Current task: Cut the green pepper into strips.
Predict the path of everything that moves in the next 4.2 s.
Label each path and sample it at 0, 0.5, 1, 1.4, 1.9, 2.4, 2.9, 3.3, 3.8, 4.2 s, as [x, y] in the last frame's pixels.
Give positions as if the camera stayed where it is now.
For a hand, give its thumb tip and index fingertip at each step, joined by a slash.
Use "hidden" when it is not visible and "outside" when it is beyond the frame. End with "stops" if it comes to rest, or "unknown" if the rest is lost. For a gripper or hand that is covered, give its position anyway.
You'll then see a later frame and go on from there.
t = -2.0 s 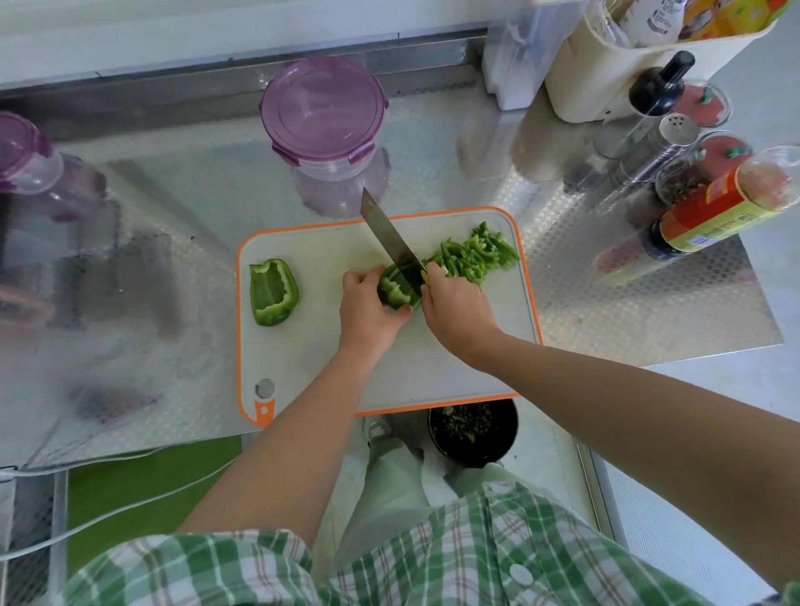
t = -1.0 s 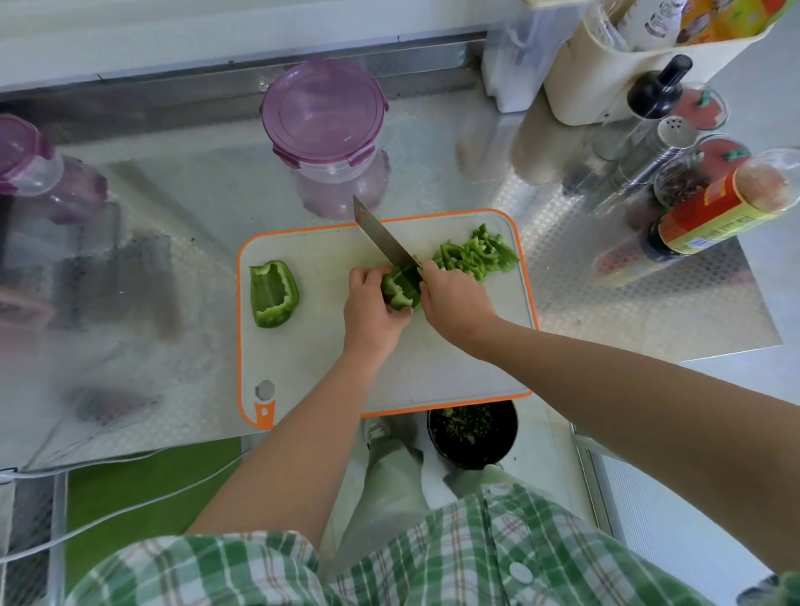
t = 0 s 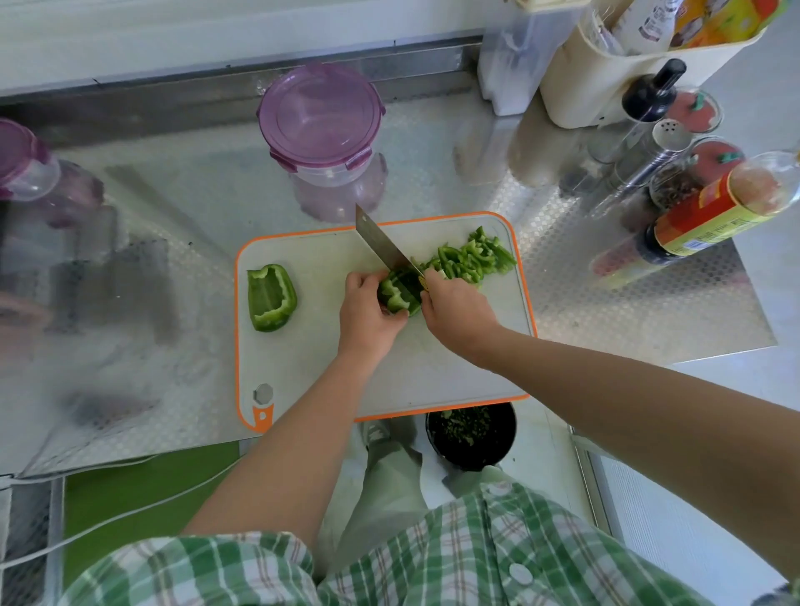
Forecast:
kitchen knife: [390, 252] [396, 253] [383, 256] [402, 247] [393, 254] [386, 251] [395, 254] [391, 252] [388, 253] [413, 256]
left hand: [403, 312]/[388, 277] [405, 308]/[382, 273] [403, 310]/[387, 277] [403, 311]/[381, 275] [403, 307]/[384, 276] [403, 308]/[388, 281] [404, 308]/[385, 277] [403, 308]/[384, 275] [409, 303]/[388, 277] [394, 302]/[383, 319]

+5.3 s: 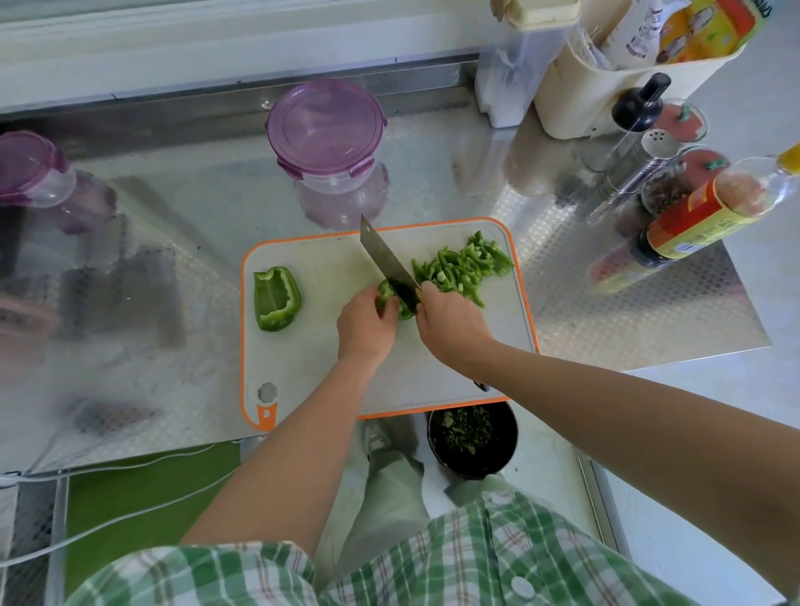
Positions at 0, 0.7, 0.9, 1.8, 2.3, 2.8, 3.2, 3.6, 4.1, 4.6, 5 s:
kitchen knife: [392, 269] [394, 261] [393, 264] [397, 259] [391, 259] [400, 252] [391, 269] [393, 257] [389, 267] [398, 255] [387, 266]
right hand: [424, 302]/[430, 307] [425, 290]/[435, 299] [425, 294]/[433, 303] [427, 289]/[437, 301] [421, 296]/[430, 305] [425, 286]/[434, 297] [422, 300]/[431, 309] [421, 292]/[429, 300] [421, 301]/[430, 311] [420, 288]/[430, 298] [419, 298]/[429, 308]

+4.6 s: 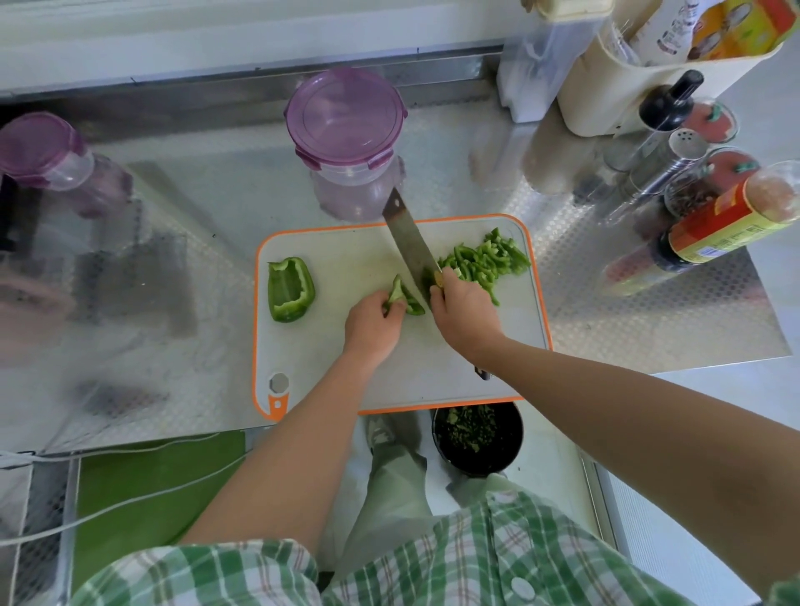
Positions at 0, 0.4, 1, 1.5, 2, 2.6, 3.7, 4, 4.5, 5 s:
kitchen knife: [414, 250] [403, 261] [397, 257] [399, 265] [401, 259] [389, 266] [380, 266] [375, 263] [396, 253] [386, 266]
left hand: [399, 299]/[397, 317] [399, 299]/[401, 316] [396, 302]/[398, 317] [391, 304]/[396, 319] [394, 306]/[395, 322] [387, 303]/[382, 306] [392, 305]/[380, 308] [391, 304]/[379, 309] [397, 304]/[389, 307] [394, 304]/[387, 305]
right hand: [435, 284]/[445, 295] [434, 295]/[444, 305] [427, 292]/[436, 300] [428, 299]/[439, 311] [429, 295]/[439, 304] [422, 301]/[431, 310] [413, 299]/[423, 306] [415, 298]/[416, 301] [427, 286]/[439, 297] [418, 299]/[427, 305]

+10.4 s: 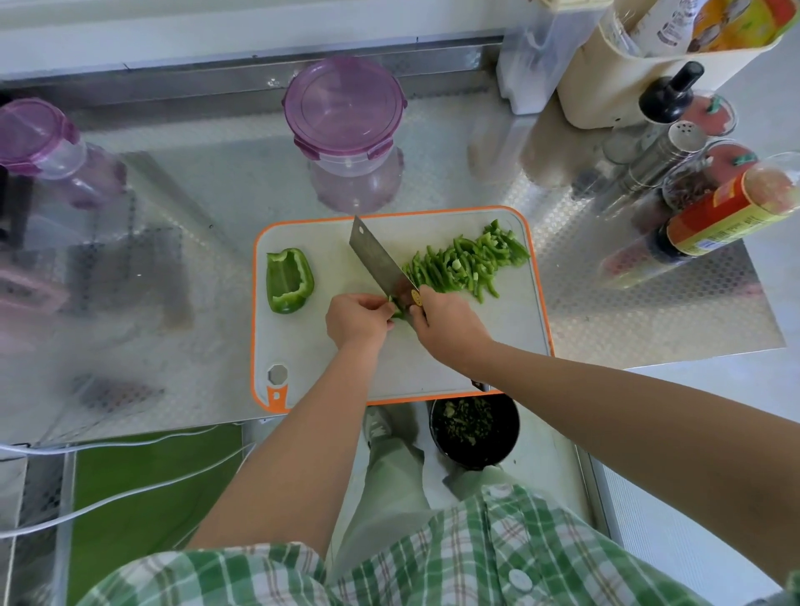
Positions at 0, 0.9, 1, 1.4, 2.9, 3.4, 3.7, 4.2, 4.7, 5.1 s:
kitchen knife: [384, 267] [383, 266] [388, 256] [388, 267] [393, 250] [381, 271] [371, 269] [381, 270] [381, 265] [386, 262]
left hand: [393, 306]/[390, 303] [394, 304]/[389, 305] [396, 303]/[390, 305] [389, 303]/[388, 308] [389, 308]/[389, 308] [385, 307]/[389, 312] [385, 307]/[389, 312] [382, 307]/[386, 308] [376, 310]/[377, 308] [386, 305]/[390, 305]
right hand: [415, 303]/[428, 311] [416, 305]/[428, 313] [416, 293]/[425, 301] [422, 300]/[433, 310] [417, 288]/[427, 295] [417, 305]/[425, 306] [409, 301]/[416, 299] [418, 306]/[426, 310] [416, 300]/[428, 307] [419, 299]/[433, 308]

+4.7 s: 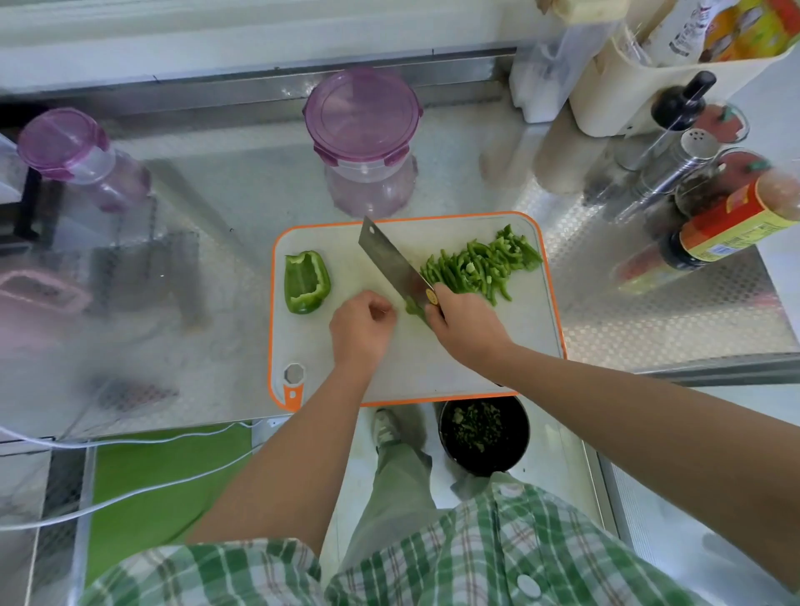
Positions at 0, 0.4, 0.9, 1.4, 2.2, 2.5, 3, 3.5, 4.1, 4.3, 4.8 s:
kitchen knife: [396, 267] [401, 265] [394, 267] [416, 245] [400, 244] [400, 266] [383, 268] [381, 268] [391, 263] [388, 265] [404, 250]
green pepper half: [306, 281] [306, 281] [306, 281] [306, 281] [371, 288] [373, 292] [378, 290] [376, 287] [378, 290] [379, 293] [381, 296]
left hand: [389, 311]/[391, 310] [400, 307]/[404, 307] [400, 307]/[405, 305] [399, 309]/[405, 309] [379, 311]/[353, 280] [387, 291]/[368, 284] [385, 280]/[370, 295] [383, 276]/[366, 293] [383, 280]/[370, 295] [383, 284]/[371, 295] [387, 288]/[375, 285]
right hand: [430, 302]/[441, 309] [433, 302]/[446, 310] [430, 303]/[439, 309] [441, 282]/[450, 291] [430, 280]/[442, 290] [431, 297]/[442, 305] [425, 296]/[428, 291] [431, 300]/[429, 298] [426, 295]/[436, 300] [424, 297]/[432, 303] [433, 286]/[446, 296]

